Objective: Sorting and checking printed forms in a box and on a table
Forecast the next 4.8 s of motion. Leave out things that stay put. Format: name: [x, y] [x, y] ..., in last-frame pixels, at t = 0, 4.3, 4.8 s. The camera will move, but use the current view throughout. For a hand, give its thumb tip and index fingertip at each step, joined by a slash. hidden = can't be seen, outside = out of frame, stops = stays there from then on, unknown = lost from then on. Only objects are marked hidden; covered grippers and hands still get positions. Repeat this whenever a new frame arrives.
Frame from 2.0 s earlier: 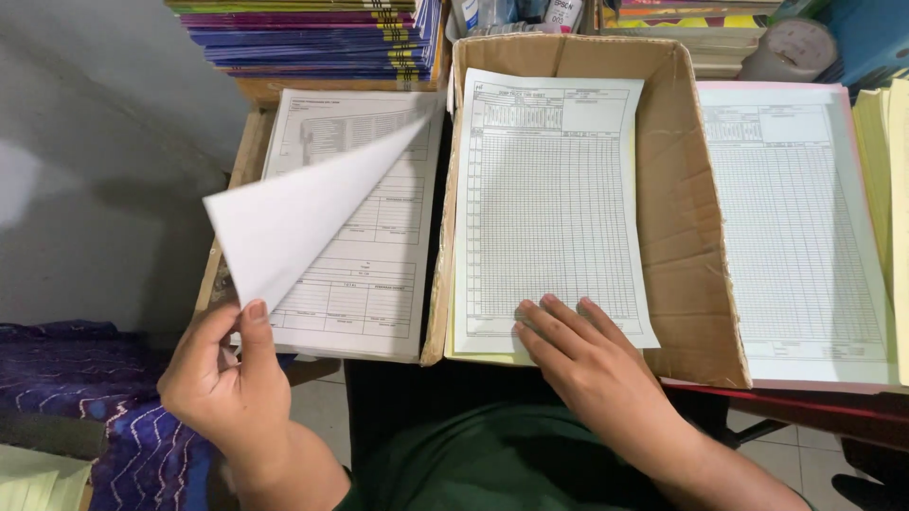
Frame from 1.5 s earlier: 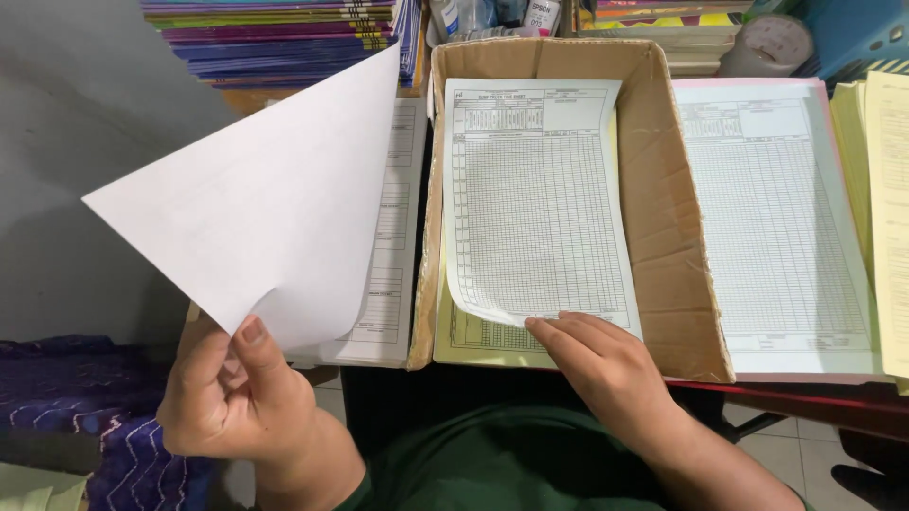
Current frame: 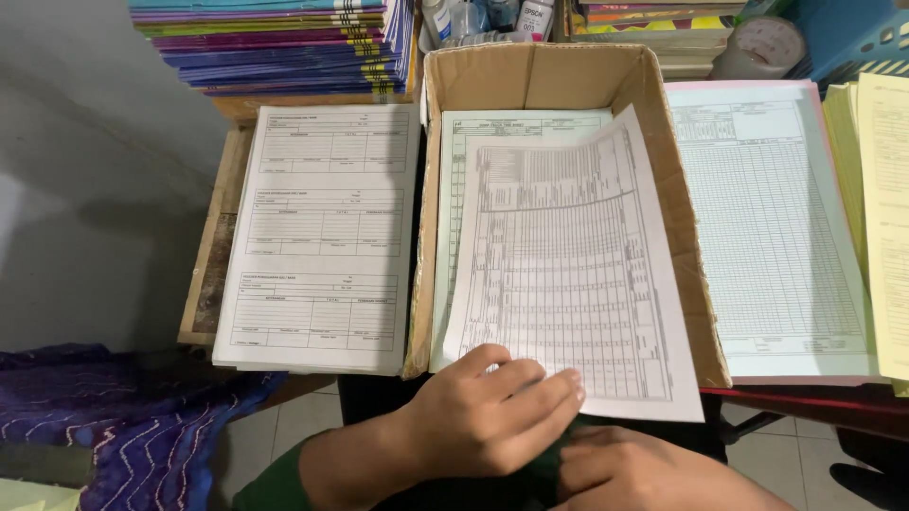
white form with dense table: [565, 270] [534, 230] [534, 230]
left hand: [575, 395]/[571, 389] [311, 367]/[325, 348] [307, 354]/[318, 341]

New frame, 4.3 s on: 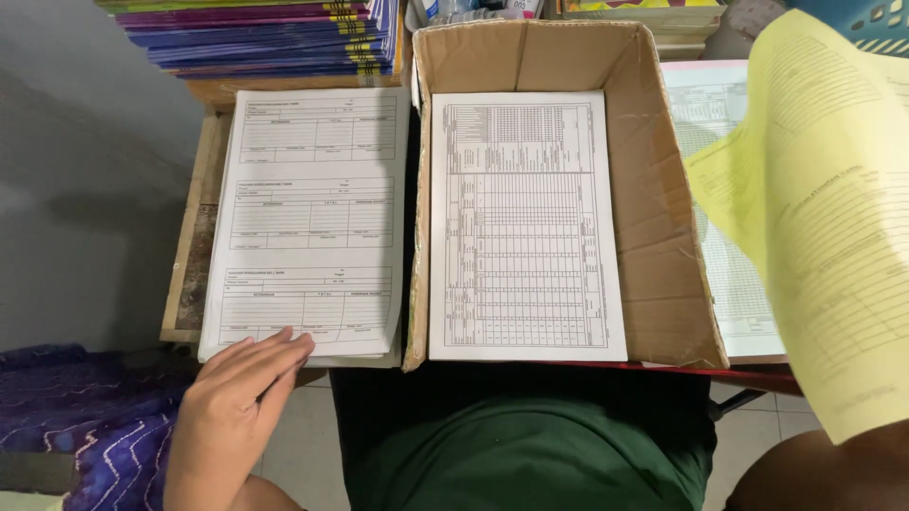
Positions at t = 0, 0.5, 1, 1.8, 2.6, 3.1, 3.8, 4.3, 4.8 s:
yellow form with two sections: hidden hidden [725, 213] [518, 220] stops
pale blue grid form: [727, 255] [727, 255] [727, 255] [727, 255] [727, 255] [727, 255] [774, 197] [783, 194] [786, 192]
white form with three voucher sections: [307, 220] [306, 215] [306, 218] [310, 213] [313, 207] [318, 205] [321, 206] stops
left hand: [296, 368]/[310, 348] [292, 356]/[302, 342] [303, 353]/[305, 339] [307, 349]/[295, 321] [307, 338]/[303, 306] [305, 336]/[308, 337] [305, 336]/[307, 337] [308, 330]/[307, 328] [313, 328]/[309, 327]

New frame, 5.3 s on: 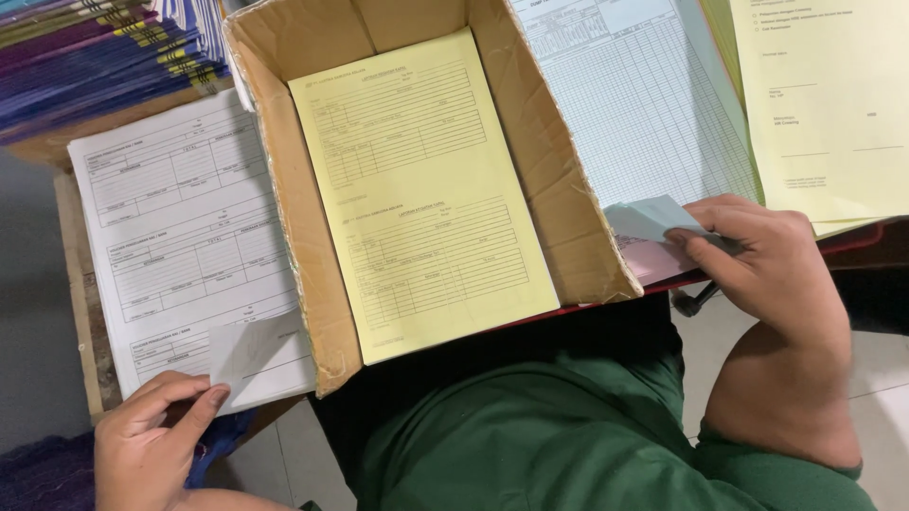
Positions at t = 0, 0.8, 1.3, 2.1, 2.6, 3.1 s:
pale blue grid form: [639, 106] [507, 119] [388, 211] [381, 212] stops
white form with three voucher sections: [192, 248] [171, 265] [161, 271] [165, 271] [159, 263] [71, 266]
left hand: [222, 392]/[217, 389] [205, 402]/[208, 396] [195, 410]/[196, 406] [192, 410]/[193, 408] [145, 401]/[131, 391] [108, 473]/[95, 491]
right hand: [683, 237]/[683, 242] [604, 299]/[555, 274] [403, 336]/[368, 320] [412, 365]/[381, 340] stops

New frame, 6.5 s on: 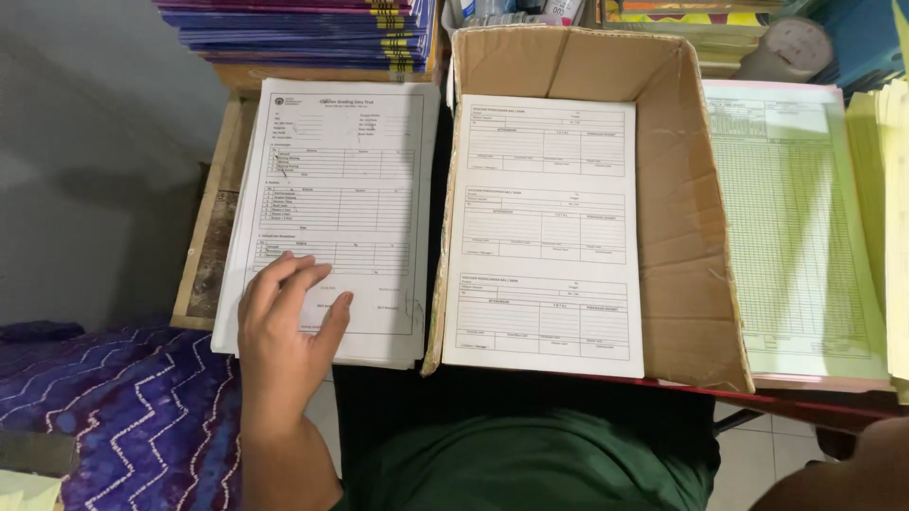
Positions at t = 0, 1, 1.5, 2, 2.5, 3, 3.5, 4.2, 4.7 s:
yellow form with text and signature lines: [898, 227] [533, 233] [541, 229] [550, 231] [550, 231] [550, 231] [550, 231] [550, 231] hidden
pale blue grid form: [795, 230] [795, 230] [795, 230] [795, 230] [795, 230] [788, 226] [712, 227] [554, 229] [604, 244]
white form with round logo: [334, 217] [334, 217] [334, 217] [334, 217] [334, 217] [339, 213] [336, 213] [320, 208] [374, 244]
left hand: [343, 293]/[328, 272] [337, 294]/[319, 272] [344, 295]/[327, 273] [357, 297]/[343, 280] [349, 362]/[349, 323] [335, 352]/[343, 325] [325, 333]/[322, 321] [264, 327]/[250, 323] [406, 371]/[385, 386]
right hand: [867, 377]/[908, 360] [504, 392]/[480, 364] [528, 372]/[514, 338] outside/[760, 506] [812, 378]/[786, 352] [800, 368]/[780, 334] unknown

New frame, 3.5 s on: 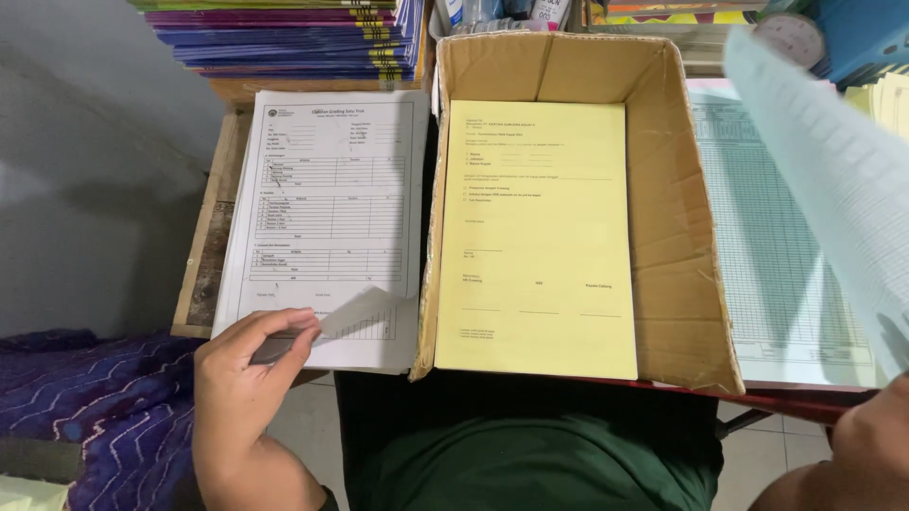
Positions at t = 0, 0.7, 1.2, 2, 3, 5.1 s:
pale blue grid form: [695, 228] [527, 236] [588, 249] [830, 169] hidden hidden
white form with round logo: [327, 216] [310, 211] [354, 247] [719, 268] [844, 272] [844, 272]
left hand: [313, 332]/[309, 320] [254, 326]/[240, 322] [384, 369]/[363, 383] [697, 388]/[711, 391] [794, 407]/[809, 378] [570, 347]/[549, 307]

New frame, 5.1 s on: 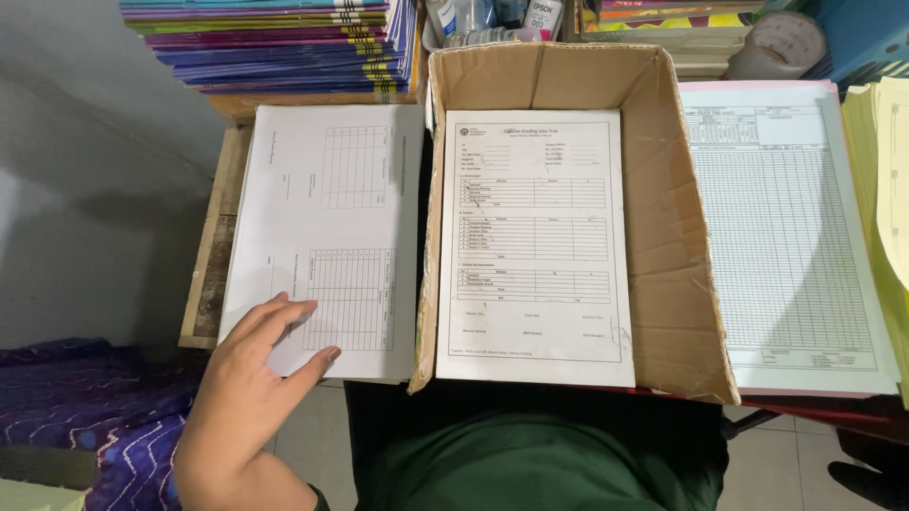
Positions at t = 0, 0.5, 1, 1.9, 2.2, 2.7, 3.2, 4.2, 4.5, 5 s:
yellow form with emblem and table: hidden hidden [831, 211] [518, 249] stops
pale blue grid form: [781, 234] [781, 234] [781, 234] [781, 234] [781, 234] [781, 234] [781, 234] [748, 252] [742, 247] [740, 245]
left hand: [332, 357]/[317, 310] [335, 352]/[318, 307] [343, 346]/[322, 312] [341, 346]/[322, 311] [341, 347]/[322, 311] [341, 348]/[323, 311] [341, 363]/[332, 335] [312, 375]/[317, 358] [301, 357]/[298, 338] [314, 347]/[305, 334]

